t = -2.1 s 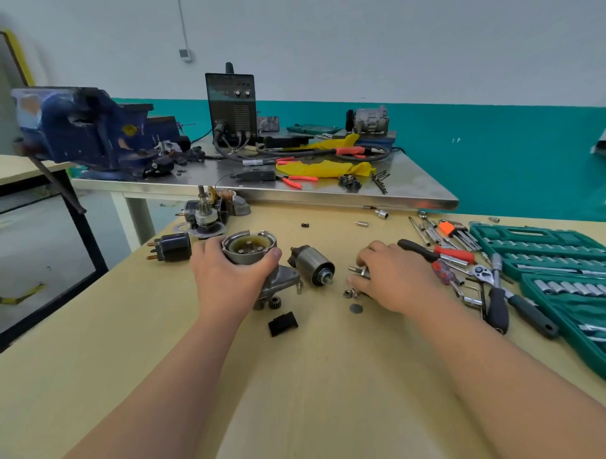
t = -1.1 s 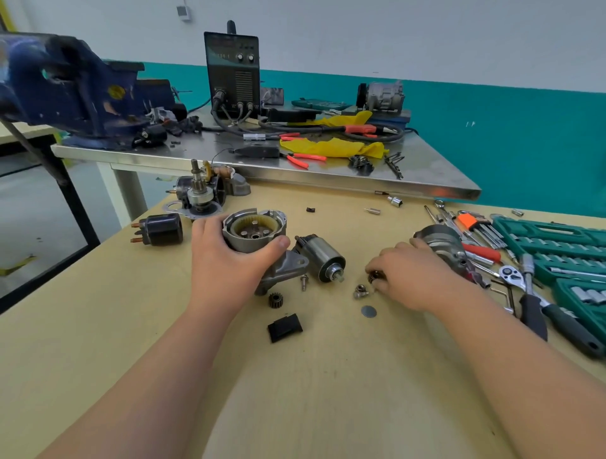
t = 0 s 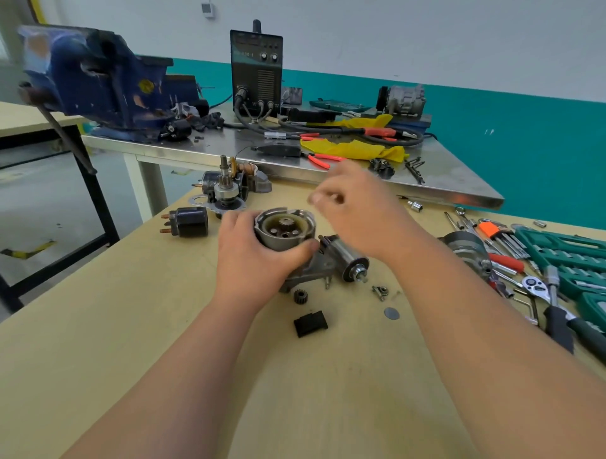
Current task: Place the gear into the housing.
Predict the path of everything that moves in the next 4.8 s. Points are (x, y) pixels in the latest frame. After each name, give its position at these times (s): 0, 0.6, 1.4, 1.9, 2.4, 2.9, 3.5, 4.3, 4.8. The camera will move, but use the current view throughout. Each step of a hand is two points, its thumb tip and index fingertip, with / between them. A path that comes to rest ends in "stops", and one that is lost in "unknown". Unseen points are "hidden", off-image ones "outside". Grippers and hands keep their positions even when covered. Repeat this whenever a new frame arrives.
gray cast metal starter housing: (294, 246) (301, 251) (380, 285) (372, 285) (367, 283) (318, 263) (296, 253) (355, 281) (363, 283)
small planet gear: (286, 223) (297, 229) hidden hidden hidden (311, 238) (282, 226) (348, 251) (357, 254)
small planet gear: (300, 296) (359, 217) (373, 249) (383, 273) (340, 261) (302, 251) (273, 237) (335, 263) (343, 267)
cylindrical metal solenoid: (345, 258) (345, 258) (345, 258) (345, 258) (345, 258) (345, 258) (385, 214) (404, 237) (404, 237)
black cylindrical motor body with rotor: (460, 245) (460, 245) (460, 245) (460, 245) (460, 245) (460, 245) (460, 245) (483, 235) (446, 240)
silver end cap with yellow lead: (471, 256) (471, 256) (471, 256) (471, 256) (471, 256) (471, 256) (471, 256) (535, 249) (504, 247)
left hand: (318, 245)/(274, 213) (330, 255)/(282, 218) (418, 302)/(380, 253) (415, 308)/(370, 255) (409, 304)/(372, 255) (348, 264)/(301, 231) (310, 235)/(271, 224) (374, 286)/(342, 247) (377, 295)/(359, 245)
right hand: (312, 192)/(307, 204) (357, 220)/(345, 202) (374, 248)/(379, 269) (409, 271)/(372, 268) (389, 279)/(349, 273) (367, 235)/(375, 228) (369, 202)/(378, 210) (496, 221)/(487, 230) (440, 223)/(445, 223)

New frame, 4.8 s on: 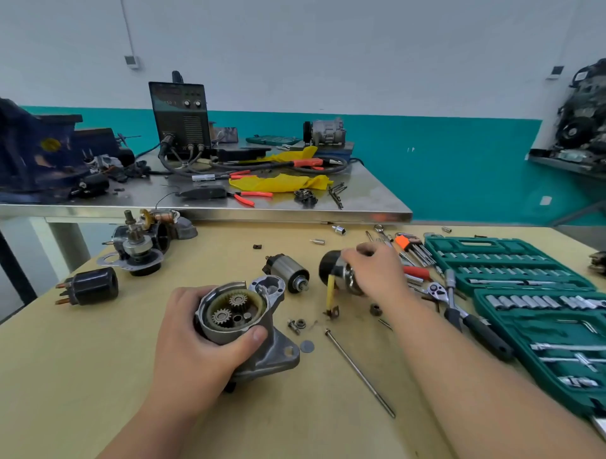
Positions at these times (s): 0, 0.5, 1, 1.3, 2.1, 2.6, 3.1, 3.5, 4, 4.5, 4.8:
gray cast metal starter housing: (246, 329) (242, 328) (244, 331) (237, 331) (230, 329) (166, 292) (176, 310) (199, 324) (209, 334) stops
small planet gear: (239, 301) (233, 300) (239, 302) hidden hidden hidden (161, 282) (189, 291) (218, 302) stops
small planet gear: (222, 317) (218, 315) (224, 317) (224, 316) (225, 315) (185, 305) (149, 296) (171, 302) (198, 297) stops
small planet gear: (376, 309) (353, 300) (322, 288) hidden hidden hidden (171, 290) (181, 299) (193, 311) stops
black cylindrical motor body with rotor: (334, 268) (342, 277) stops
silver end cap with yellow lead: (354, 275) (348, 303) stops
black rubber seal block: (217, 380) (217, 380) (217, 380) (217, 380) (217, 380) (217, 380) (218, 386) (285, 353) (297, 308) (306, 304) (310, 267)
left hand: (261, 338)/(240, 291) (259, 333)/(232, 293) (268, 337)/(236, 293) (270, 334)/(238, 294) (260, 336)/(233, 295) (169, 272)/(132, 263) (192, 290)/(150, 278) (196, 307)/(194, 283) (181, 323)/(209, 281) stops
right hand: (343, 248)/(351, 246) (362, 308)/(369, 286) (314, 274)/(320, 271) (223, 295)/(232, 297) (239, 313)/(231, 310) (311, 265)/(286, 264) (225, 378)/(224, 361) (286, 347)/(277, 340) (305, 310)/(287, 299) (286, 297)/(288, 294) (289, 270)/(296, 236)

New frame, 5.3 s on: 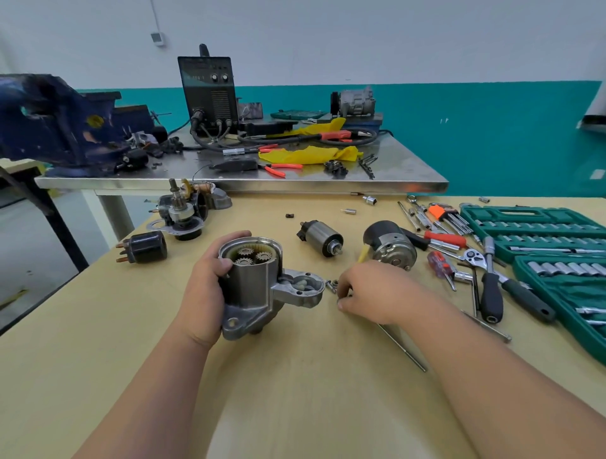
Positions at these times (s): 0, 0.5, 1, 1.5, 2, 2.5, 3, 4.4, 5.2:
gray cast metal starter housing: (256, 286) (258, 287) (259, 288) (264, 290) (261, 290) (264, 290) stops
small planet gear: (264, 256) (266, 257) (267, 259) (273, 261) stops
small planet gear: (245, 252) (247, 252) (248, 253) (254, 255) stops
small planet gear: (243, 262) (245, 262) (247, 264) (253, 267) (253, 265) (255, 265) hidden hidden hidden
black rubber seal block: (348, 236) (343, 248) (339, 260) (327, 249) (301, 246) (295, 252) (301, 248) (299, 251) (296, 263)
long steel through bolt: (391, 337) (399, 342) (441, 316) stops
left hand: (229, 269)/(255, 235) (231, 269)/(257, 237) (232, 272)/(258, 237) (238, 277)/(260, 238) (239, 276)/(259, 236) (241, 273)/(261, 236) (260, 269)/(267, 236) stops
right hand: (338, 299)/(340, 295) (333, 299)/(347, 302) (308, 265)/(312, 274) (325, 247)/(304, 233) (283, 248)/(285, 226) (290, 251)/(282, 232) (297, 244)/(291, 229) (298, 249)/(291, 232) (294, 260)/(286, 246)

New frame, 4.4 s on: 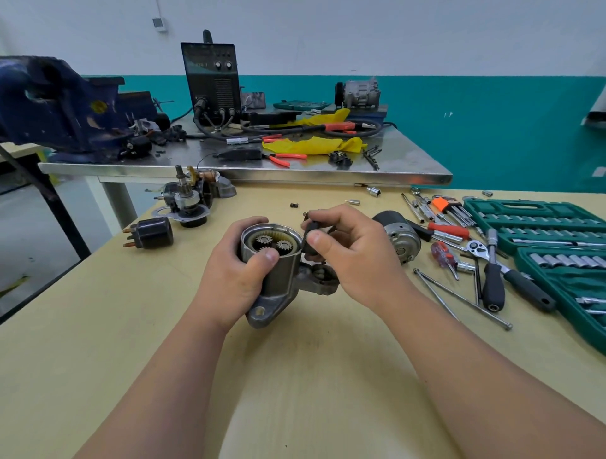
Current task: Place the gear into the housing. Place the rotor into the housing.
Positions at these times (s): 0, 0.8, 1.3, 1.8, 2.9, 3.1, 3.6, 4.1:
gray cast metal starter housing: (278, 274) (276, 273) (279, 270) (274, 275) (280, 279) (284, 278) (300, 279) (308, 285)
small planet gear: (283, 246) (283, 244) (281, 244) hidden hidden hidden (304, 251) (313, 258)
small planet gear: (264, 239) (264, 239) (262, 237) hidden hidden hidden (284, 247) (292, 251)
black cylindrical motor body with rotor: (390, 222) (390, 222) (390, 222) (390, 222) (390, 222) (390, 222) (384, 225) (373, 230)
silver end cap with yellow lead: (402, 242) (402, 242) (402, 242) (402, 242) (402, 242) (402, 242) (402, 232) (408, 225)
black rubber seal block: (311, 235) (306, 246) (301, 256) (293, 245) (302, 252) (304, 252) (324, 260) (333, 273)
left hand: (272, 253)/(273, 219) (270, 252)/(273, 221) (272, 253)/(267, 217) (262, 233)/(277, 238) (270, 241)/(276, 233) (271, 244)/(280, 232) (295, 261)/(291, 230) (320, 284)/(299, 230)
right hand: (308, 234)/(302, 217) (303, 245)/(296, 230) (311, 264)/(293, 238) (292, 277)/(285, 229) (298, 284)/(293, 228) (322, 256)/(325, 201) (379, 234)/(408, 218) (397, 199)/(370, 207)

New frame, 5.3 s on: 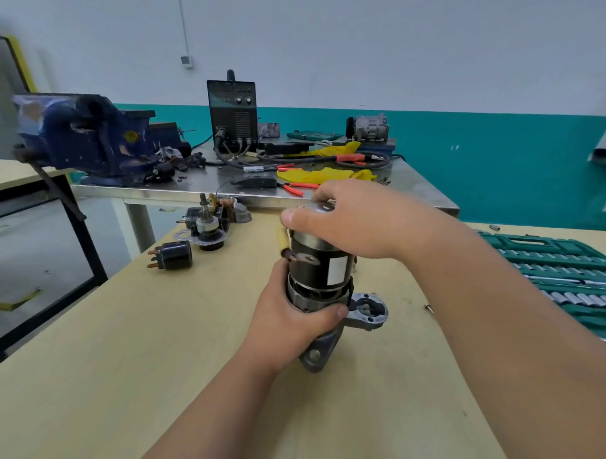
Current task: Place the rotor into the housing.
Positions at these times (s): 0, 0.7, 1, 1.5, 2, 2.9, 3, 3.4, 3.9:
black cylindrical motor body with rotor: (320, 268) (311, 269) (336, 274) (316, 269) (314, 273) (318, 270) (318, 270) (322, 272) (315, 267)
silver end cap with yellow lead: (320, 227) (322, 205) (358, 120) (333, 221) (315, 222) (314, 234) (314, 236) (320, 233) (319, 225)
left hand: (344, 313)/(319, 267) (339, 311)/(315, 263) (358, 319)/(327, 256) (341, 309)/(318, 262) (339, 305)/(314, 253) (342, 301)/(321, 261) (342, 300)/(320, 262) (349, 301)/(319, 260) (350, 293)/(311, 249)
right hand: (277, 210)/(303, 200) (296, 207)/(316, 174) (354, 121)/(355, 115) (313, 229)/(318, 192) (285, 242)/(302, 184) (293, 203)/(279, 204) (291, 210)/(280, 211) (298, 224)/(281, 211) (302, 261)/(322, 195)

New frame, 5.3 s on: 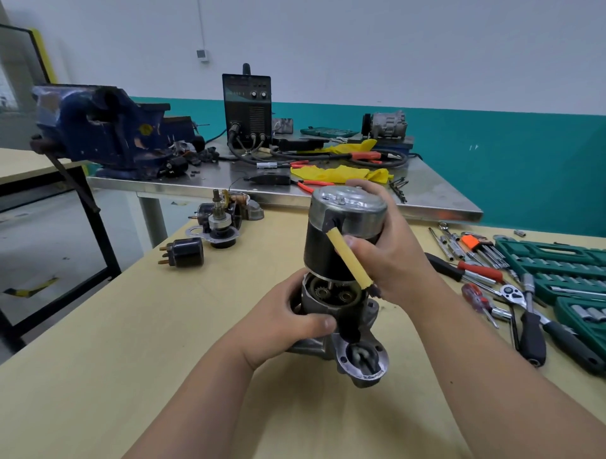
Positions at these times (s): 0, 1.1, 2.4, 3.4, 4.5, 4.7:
gray cast metal starter housing: (337, 324) (353, 327) (352, 338) (347, 329) (349, 335) (317, 324)
black cylindrical motor body with rotor: (336, 252) (346, 274) (345, 290) (346, 282) (330, 280) (291, 271)
silver end cap with yellow lead: (347, 207) (355, 225) (350, 245) (351, 241) (332, 238) (291, 231)
left hand: (335, 321)/(339, 282) (383, 328)/(342, 261) (362, 303)/(346, 261) (359, 296)/(352, 261) (358, 291)/(339, 251) (317, 276)/(301, 247)
right hand: (331, 245)/(344, 182) (341, 238)/(327, 193) (324, 267)/(314, 224) (332, 255)/(314, 215) (447, 185)/(421, 188) (457, 284)/(453, 293)

